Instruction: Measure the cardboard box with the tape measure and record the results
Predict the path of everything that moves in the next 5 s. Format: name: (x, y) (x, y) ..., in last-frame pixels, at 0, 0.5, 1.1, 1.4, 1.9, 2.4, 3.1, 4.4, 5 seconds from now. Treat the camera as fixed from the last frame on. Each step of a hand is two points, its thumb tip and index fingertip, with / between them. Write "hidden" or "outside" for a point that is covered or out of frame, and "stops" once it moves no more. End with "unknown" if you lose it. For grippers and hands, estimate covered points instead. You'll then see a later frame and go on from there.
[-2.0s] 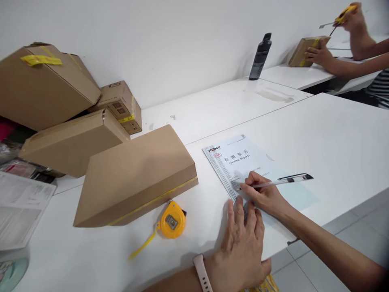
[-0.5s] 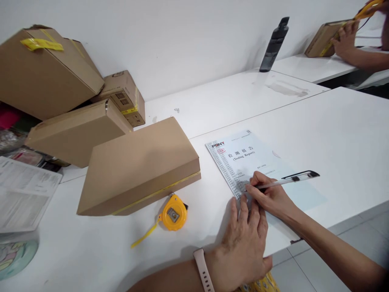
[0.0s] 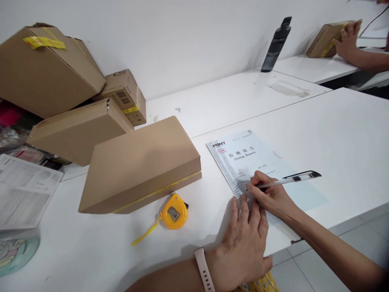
right hand: (246, 183)/(257, 190) (246, 183)/(258, 190) (248, 179)/(253, 182) (246, 181)/(256, 188) stops

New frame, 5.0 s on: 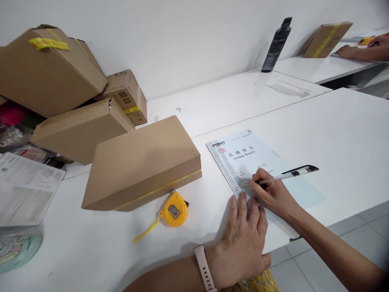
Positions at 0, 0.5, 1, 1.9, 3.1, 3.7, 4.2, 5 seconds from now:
yellow tape measure: (175, 211) (175, 211) (175, 211) (180, 206) (55, 189) (63, 190) (64, 182) outside
black and clear pen: (283, 177) (281, 176) (291, 186) (258, 185) hidden hidden hidden hidden
left hand: (274, 249)/(261, 205) (274, 250)/(261, 205) (273, 248)/(261, 206) (189, 214)/(182, 194) (44, 174)/(61, 166) (56, 171)/(74, 166) (60, 168)/(77, 163) outside/(155, 233)
right hand: (246, 181)/(257, 188) (246, 181)/(257, 188) (253, 173)/(254, 175) (264, 172)/(253, 163) (180, 128)/(187, 140) (177, 134)/(184, 142) (180, 131)/(187, 145) (130, 113)/(142, 124)

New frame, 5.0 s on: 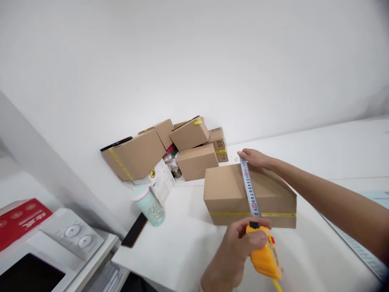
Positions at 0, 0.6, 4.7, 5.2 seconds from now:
left hand: (268, 237)/(270, 228) (260, 219)/(270, 219) unknown
right hand: (237, 152)/(242, 159) (233, 163)/(240, 166) (336, 212)/(305, 192) outside

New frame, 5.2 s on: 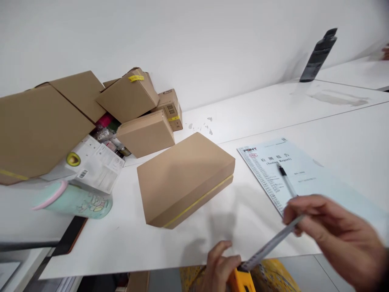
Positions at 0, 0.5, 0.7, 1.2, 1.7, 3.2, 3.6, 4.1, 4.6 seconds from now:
yellow tape measure: hidden hidden (164, 177) (175, 166) (169, 168) stops
black and clear pen: (288, 183) (288, 183) (288, 183) (290, 177) (314, 181) (304, 178) stops
right hand: (287, 217)/(284, 209) (254, 182)/(244, 170) (244, 174)/(234, 163) (278, 180)/(278, 179) (308, 170)/(296, 166) (266, 183)/(278, 191) stops

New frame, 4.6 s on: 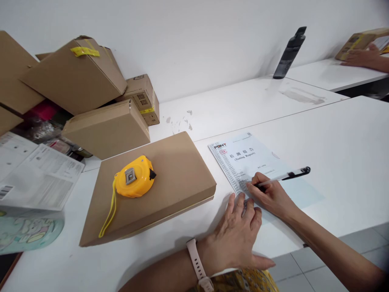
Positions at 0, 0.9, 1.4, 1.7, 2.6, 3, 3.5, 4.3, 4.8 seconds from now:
yellow tape measure: (134, 178) (134, 178) (134, 178) (134, 178) (134, 178) (134, 178) (134, 178) (134, 178) (141, 169)
black and clear pen: (279, 178) (280, 179) (279, 179) (278, 178) (280, 178) (280, 178) (288, 179) (266, 199) (247, 235)
right hand: (245, 183)/(255, 191) (246, 183)/(256, 190) (245, 183)/(256, 190) (246, 183)/(257, 191) (248, 182)/(258, 190) (248, 182)/(258, 189) (251, 177)/(257, 183) (264, 178)/(248, 164) (264, 174)/(253, 168)

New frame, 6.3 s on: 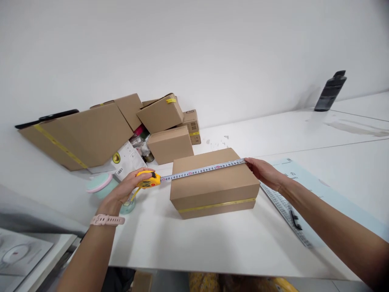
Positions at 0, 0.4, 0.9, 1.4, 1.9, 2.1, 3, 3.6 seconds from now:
yellow tape measure: (149, 179) (157, 178) (156, 177) (206, 247) (208, 178) (205, 173) (253, 253) (249, 262)
left hand: (154, 172)/(156, 173) (161, 171)/(163, 171) (162, 172)/(162, 171) (206, 222)/(209, 215) (201, 163)/(215, 169) (202, 157)/(210, 164) (244, 227)/(245, 224) (246, 243)/(245, 235)
right hand: (242, 158)/(248, 168) (237, 162)/(240, 173) (235, 163)/(243, 171) (215, 160)/(222, 165) (206, 147)/(208, 154) (206, 146)/(203, 150) (204, 157)/(200, 159) (205, 157)/(200, 159)

